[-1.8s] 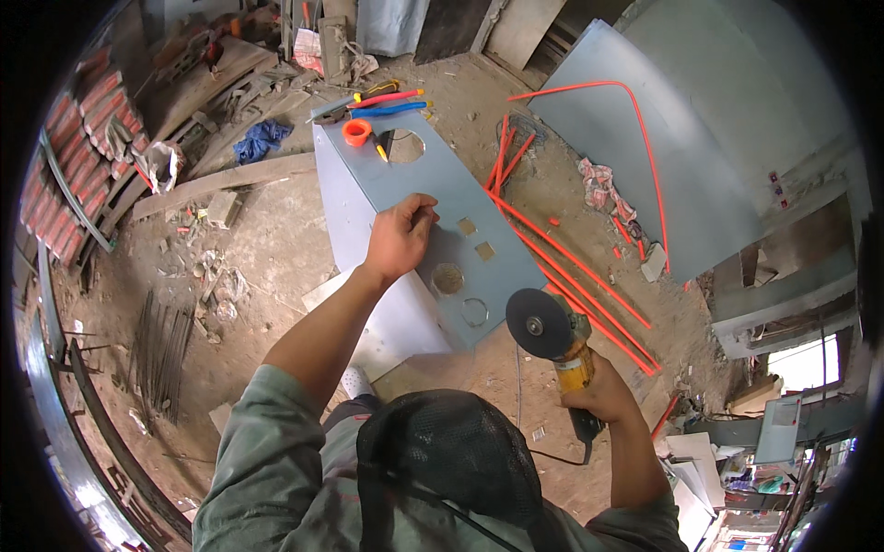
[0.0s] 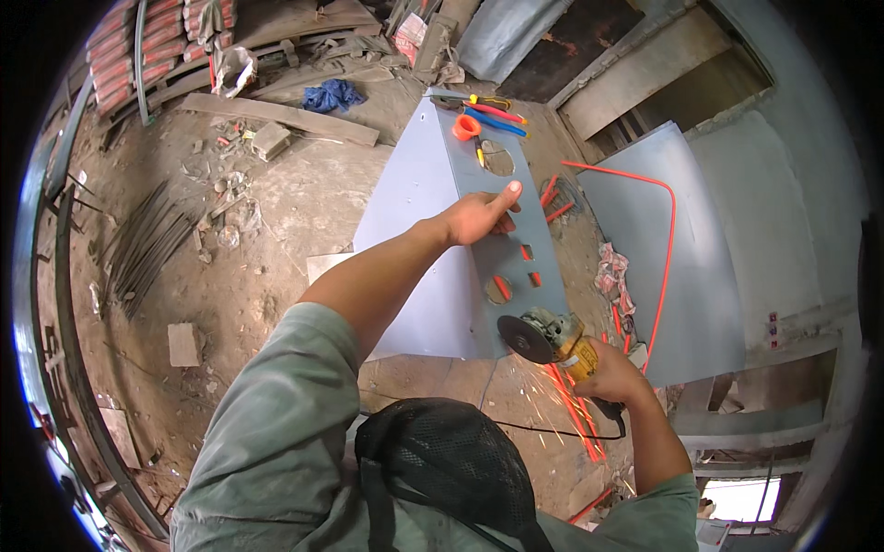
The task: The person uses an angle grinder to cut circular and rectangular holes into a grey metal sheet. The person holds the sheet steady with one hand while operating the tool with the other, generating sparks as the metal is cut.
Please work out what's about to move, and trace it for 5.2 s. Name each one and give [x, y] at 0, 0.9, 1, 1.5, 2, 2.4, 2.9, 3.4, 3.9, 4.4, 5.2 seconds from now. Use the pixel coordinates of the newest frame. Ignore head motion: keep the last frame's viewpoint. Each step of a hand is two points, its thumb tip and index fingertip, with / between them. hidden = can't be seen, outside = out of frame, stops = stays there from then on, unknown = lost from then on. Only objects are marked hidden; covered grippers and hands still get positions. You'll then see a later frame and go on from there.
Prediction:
yellow angle grinder with black disc: [570, 352] [574, 365] [570, 371] [561, 370] [562, 366] [563, 367] [566, 381] [546, 391] [543, 391] [543, 390] [557, 394]
right hand: [574, 392]/[577, 353] [564, 404]/[571, 368] [559, 409]/[568, 374] [553, 407]/[565, 371] [555, 406]/[566, 368] [554, 406]/[566, 366] [545, 414]/[562, 380] [523, 426]/[543, 398] [518, 425]/[542, 397] [521, 422]/[542, 393] [530, 427]/[555, 400]

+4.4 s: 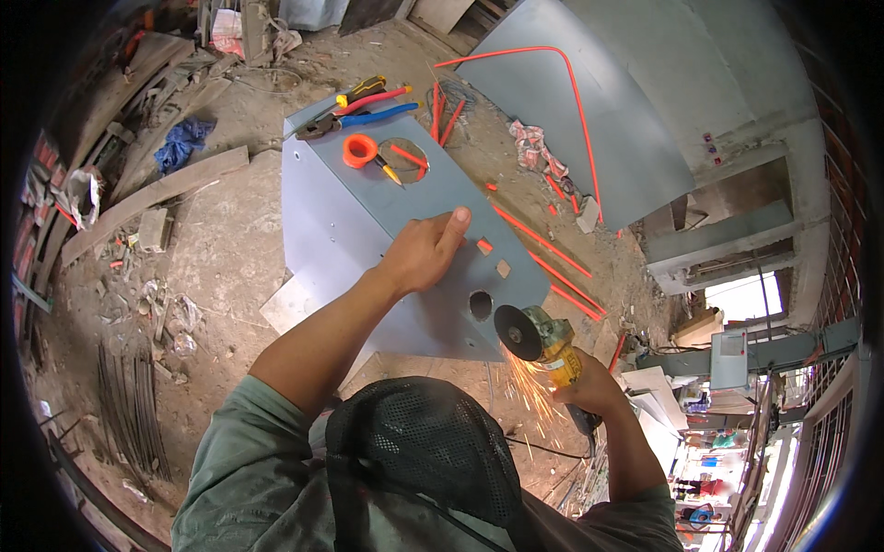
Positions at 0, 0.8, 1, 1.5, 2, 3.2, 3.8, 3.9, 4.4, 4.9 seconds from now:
yellow angle grinder with black disc: [557, 359] [569, 356] [568, 356] [566, 345] [565, 341] [551, 369] [586, 359] [583, 354] [568, 313] [550, 288]
left hand: [464, 208]/[457, 229] [464, 209]/[458, 227] [463, 208]/[458, 227] [462, 205]/[456, 224] [462, 202]/[457, 222] [464, 213]/[462, 231] [456, 204]/[456, 227] [454, 202]/[454, 227] [442, 263]/[440, 242] [430, 238]/[425, 237]
right hand: [553, 397]/[556, 358] [562, 396]/[569, 359] [566, 395]/[570, 356] [568, 383]/[569, 343] [569, 382]/[566, 346] [536, 413]/[544, 381] [577, 401]/[587, 362] [578, 394]/[585, 355] [581, 347]/[572, 309] [577, 313]/[558, 283]

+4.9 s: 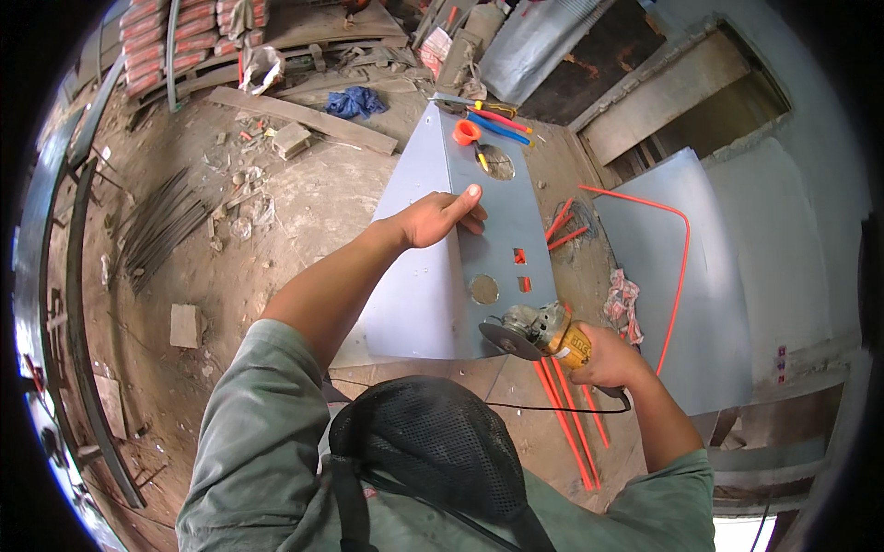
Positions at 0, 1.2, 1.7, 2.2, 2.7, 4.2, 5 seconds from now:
yellow angle grinder with black disc: [559, 339] [586, 362] [559, 408] [496, 439] [457, 439] [419, 403] [437, 418]
left hand: [477, 187]/[478, 220] [469, 196]/[473, 217] [513, 226]/[494, 229] [533, 218]/[515, 243] [514, 232]/[514, 232] [500, 237]/[510, 241] [503, 239]/[515, 239]
right hand: [573, 379]/[571, 342] [576, 402]/[583, 365] [529, 437]/[540, 415] [453, 441]/[475, 439] [414, 422]/[436, 432] [383, 361]/[396, 394] [394, 382]/[403, 410]

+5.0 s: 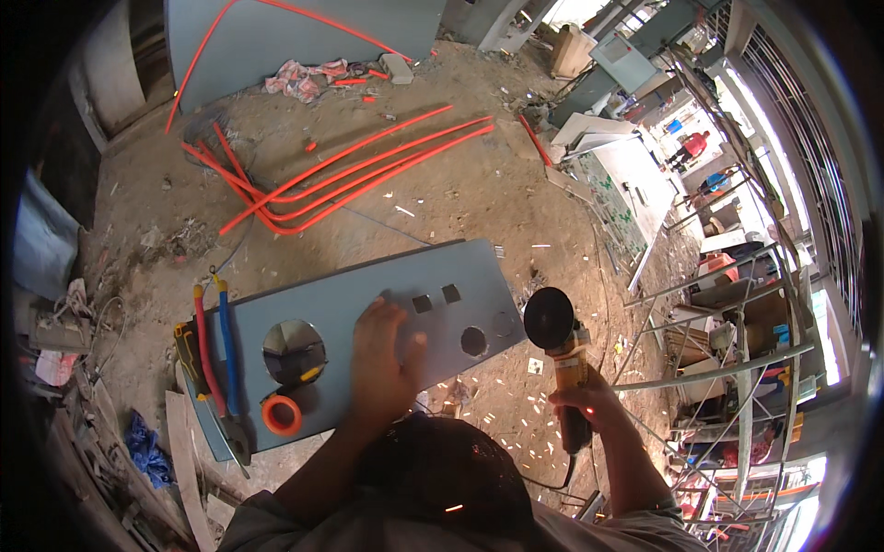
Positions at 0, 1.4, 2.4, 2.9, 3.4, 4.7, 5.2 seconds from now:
yellow angle grinder with black disc: [568, 359] [566, 341] [566, 326] [571, 309] [557, 285] [564, 272] [555, 280]
left hand: [419, 337]/[402, 314] [418, 334]/[400, 311] [420, 333]/[398, 310] [420, 330]/[399, 308] [401, 319]/[385, 311] [386, 316]/[372, 307] [375, 325]/[363, 315]
right hand: [556, 397]/[558, 379] [564, 379]/[564, 346] [572, 361]/[566, 324] [575, 349]/[566, 313] [577, 319]/[557, 290] [576, 311]/[558, 284] [562, 315]/[551, 295]

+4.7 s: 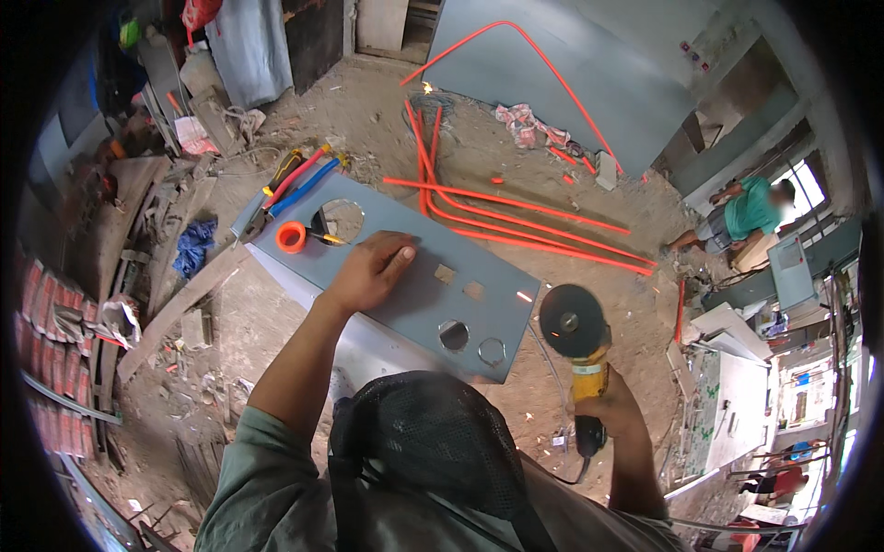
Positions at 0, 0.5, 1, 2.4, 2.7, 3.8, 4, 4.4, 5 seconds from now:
yellow angle grinder with black disc: [587, 364] [578, 375] [562, 389] [538, 414] [533, 410] [578, 352] [568, 343] [568, 345] [573, 314]
left hand: [411, 251]/[410, 245] [403, 261]/[402, 249] [405, 267]/[408, 251] [411, 281]/[414, 262] [412, 280]/[414, 262] [396, 255]/[395, 248] [388, 249]/[386, 243] [390, 246]/[388, 240] [386, 274]/[381, 262]
right hand: [569, 407]/[575, 374] [557, 409]/[564, 386] [540, 428]/[549, 397] [505, 460]/[526, 424] [502, 452]/[523, 422] [559, 394]/[565, 360] [558, 386]/[557, 348] [556, 388]/[557, 353] [573, 358]/[565, 322]

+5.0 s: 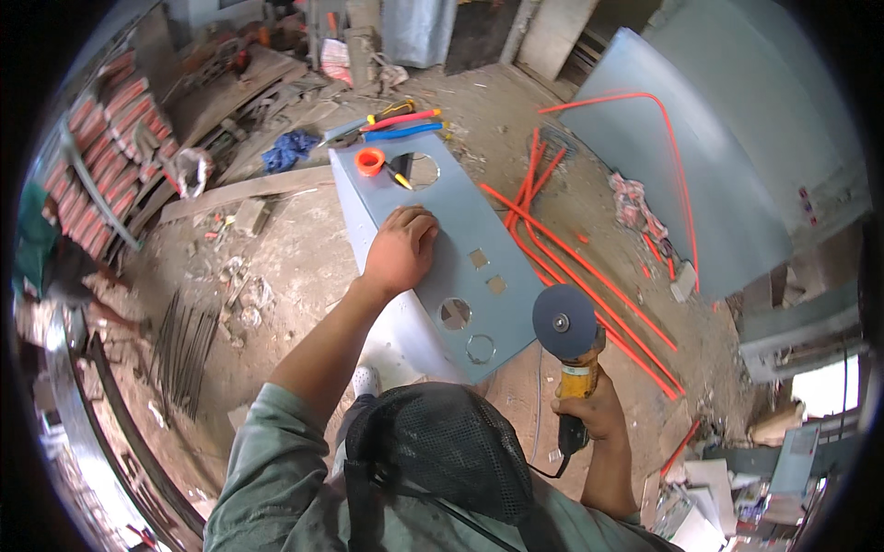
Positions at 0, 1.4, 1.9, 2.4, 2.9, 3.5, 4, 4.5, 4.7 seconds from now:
yellow angle grinder with black disc: [577, 366] [554, 356] [554, 354] [556, 355] [570, 349] stops
left hand: [431, 234]/[433, 222] [425, 262]/[388, 242] stops
right hand: [554, 406]/[566, 371] [554, 407]/[560, 358] [555, 402]/[560, 356] [556, 402]/[555, 361] [575, 400]/[573, 363] [566, 401]/[563, 354] [573, 390]/[568, 355] [568, 398]/[567, 362] [569, 398]/[569, 355]

